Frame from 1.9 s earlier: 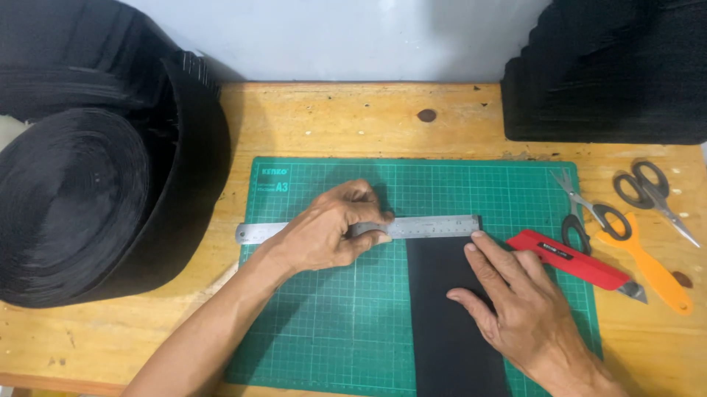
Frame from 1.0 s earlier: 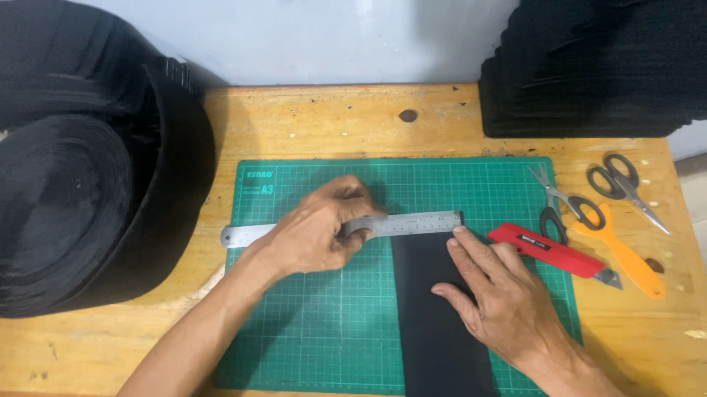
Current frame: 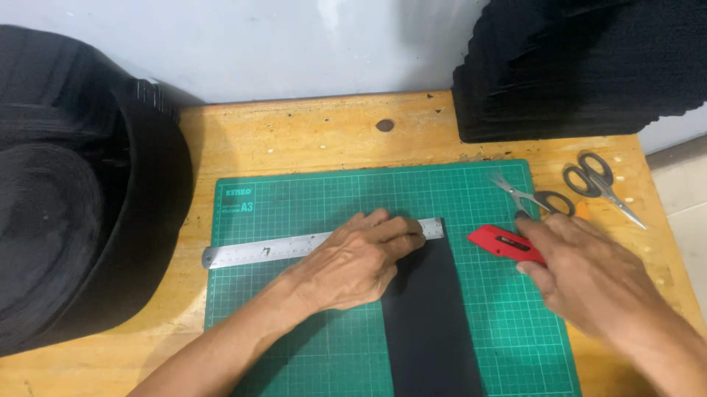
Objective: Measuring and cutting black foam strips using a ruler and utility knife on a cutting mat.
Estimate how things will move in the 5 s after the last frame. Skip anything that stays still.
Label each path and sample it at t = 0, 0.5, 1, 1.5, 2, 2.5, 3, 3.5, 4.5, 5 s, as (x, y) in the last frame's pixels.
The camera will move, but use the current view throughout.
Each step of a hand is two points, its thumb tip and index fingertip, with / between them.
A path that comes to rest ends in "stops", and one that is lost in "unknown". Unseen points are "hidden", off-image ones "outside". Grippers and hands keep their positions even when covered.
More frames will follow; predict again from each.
steel ruler: (323, 244) (325, 242) (331, 239) (334, 237) stops
red utility knife: (524, 249) (582, 180) (506, 160) (478, 156) (474, 155) (472, 157) (466, 158) (463, 158) (478, 155) (474, 158)
left hand: (389, 255)/(421, 239) (394, 255)/(420, 248) (399, 255)/(436, 236) stops
right hand: (521, 266)/(519, 223) (558, 185)/(566, 204) (478, 196)/(486, 135) (459, 194)/(458, 140) (457, 196)/(452, 142) (455, 198)/(450, 146) (448, 200)/(446, 162) (447, 201)/(444, 162) (456, 196)/(453, 161) (453, 198)/(450, 162)

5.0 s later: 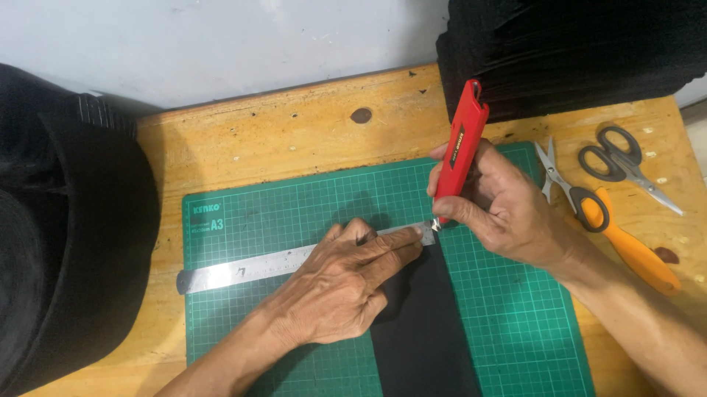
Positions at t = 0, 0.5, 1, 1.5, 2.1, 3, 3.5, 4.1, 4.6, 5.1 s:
steel ruler: (305, 258) (305, 257) (304, 260) (297, 271) (296, 272) (301, 264) (311, 271) (278, 258) (364, 302) (385, 322)
red utility knife: (461, 152) (456, 154) (457, 157) (468, 187) (473, 183) stops
left hand: (372, 280)/(420, 247) (371, 280)/(420, 248) (371, 283)/(419, 250) (372, 289)/(418, 258) (371, 293)/(417, 258) (329, 267)/(333, 241) (327, 279)/(324, 262) (292, 225)/(305, 199) (360, 256)/(369, 226) (359, 239)/(347, 184)
right hand: (437, 206)/(432, 160) (434, 212)/(430, 166) (430, 207)/(435, 164) (464, 214)/(476, 179) (434, 231)/(436, 236) (432, 238)/(432, 238) (433, 230)/(431, 233) (446, 208)/(447, 205) (430, 205)/(423, 205) (418, 298)/(420, 258)

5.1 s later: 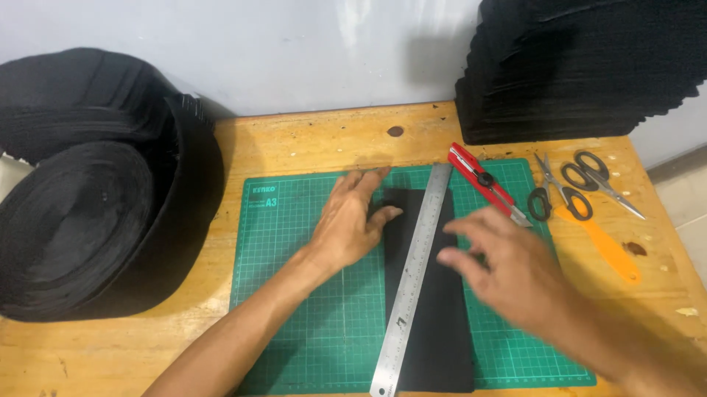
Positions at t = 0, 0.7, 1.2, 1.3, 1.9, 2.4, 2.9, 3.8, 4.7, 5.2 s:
steel ruler: (413, 276) (429, 278) (441, 281) (441, 280) (449, 276) (448, 275) (453, 267) (457, 267) (452, 272) (452, 273)
left hand: (394, 210)/(387, 167) (425, 239)/(417, 218) (441, 269)/(437, 208) (441, 282)/(439, 208) (450, 277)/(439, 202) (454, 321)/(445, 216) (469, 333)/(456, 213) (467, 347)/(458, 218) (461, 319)/(443, 205) (462, 319)/(450, 209)
right hand: (442, 253)/(443, 224) (410, 343)/(413, 294) (434, 372)/(443, 319) (439, 390)/(447, 331) (473, 384)/(477, 356) (478, 384)/(478, 373) (487, 360)/(492, 360) (489, 358)/(489, 362) (451, 183)/(454, 173) (455, 187)/(449, 172)

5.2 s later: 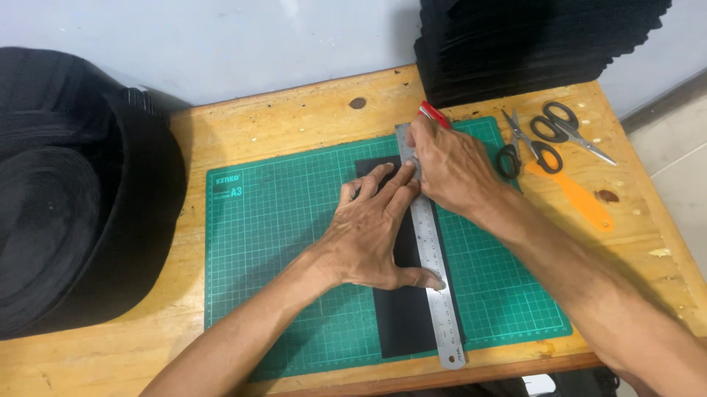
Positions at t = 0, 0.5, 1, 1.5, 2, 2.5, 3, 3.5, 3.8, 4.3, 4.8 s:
steel ruler: (429, 244) (427, 242) (428, 240) (428, 238) (433, 230) stops
left hand: (438, 289)/(419, 179) (435, 257)/(422, 192) (431, 260)/(429, 205) (439, 288)/(429, 211) (446, 276)/(439, 191) (445, 273)/(430, 203) (439, 264)/(437, 196) (436, 260)/(431, 197) (437, 259)/(424, 203) (435, 260)/(422, 204) (436, 261)/(431, 193)
right hand: (426, 156)/(417, 141) (423, 153)/(416, 141) (425, 154)/(419, 143) (427, 156)/(419, 142) (421, 137)/(420, 136) (459, 139)/(453, 139) (431, 139)/(425, 139) (426, 146)/(423, 134) (427, 137)/(427, 129) (426, 137)/(428, 130) (424, 139)/(422, 134)

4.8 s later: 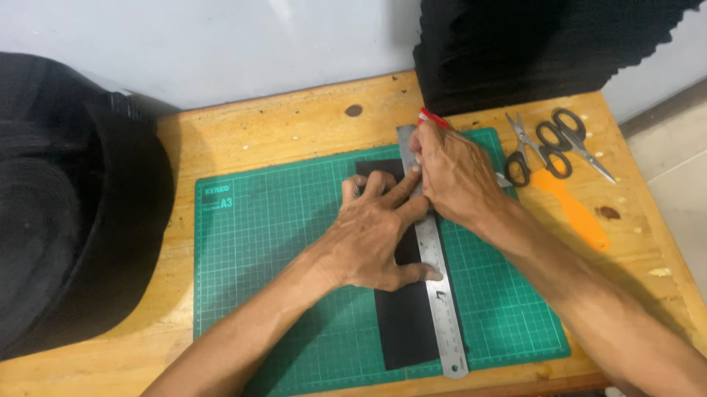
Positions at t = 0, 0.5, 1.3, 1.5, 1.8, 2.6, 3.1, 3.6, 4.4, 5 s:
left hand: (432, 280)/(428, 209) (433, 291)/(418, 226) (441, 317)/(425, 222) (443, 315)/(426, 222) (449, 323)/(429, 224) (447, 327)/(427, 229) (449, 312)/(427, 228) (441, 308)/(426, 223) (444, 316)/(420, 233) (445, 308)/(423, 226)
right hand: (421, 151)/(420, 146) (461, 208)/(463, 224) (467, 335)/(473, 344) (464, 333)/(469, 342) (474, 340)/(469, 335) (474, 331)/(468, 338) (484, 337)/(468, 344) (494, 360)/(462, 339) (429, 154)/(420, 142) (424, 159)/(419, 142)

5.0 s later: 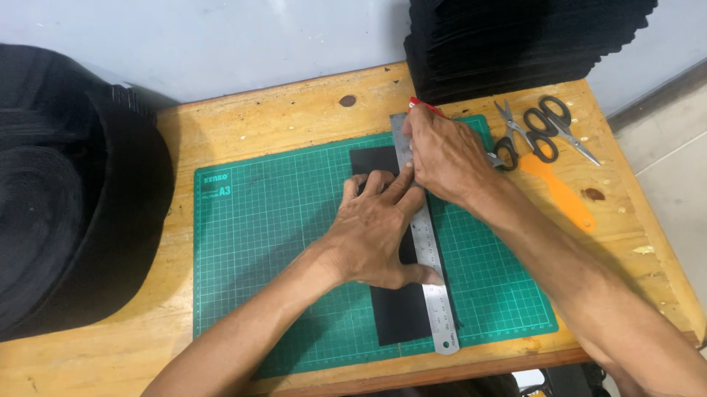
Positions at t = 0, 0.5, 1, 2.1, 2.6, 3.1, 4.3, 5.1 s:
red utility knife: (430, 108) (430, 108) (430, 108) (430, 108) (430, 108) (430, 108) (446, 141) (493, 163)
right hand: (416, 148)/(411, 131) (423, 138)/(421, 129) (419, 144)/(411, 129) (464, 320)/(468, 328) (465, 315)/(458, 316) (474, 315)/(442, 305) (456, 163)/(457, 155) (440, 159)/(448, 138)

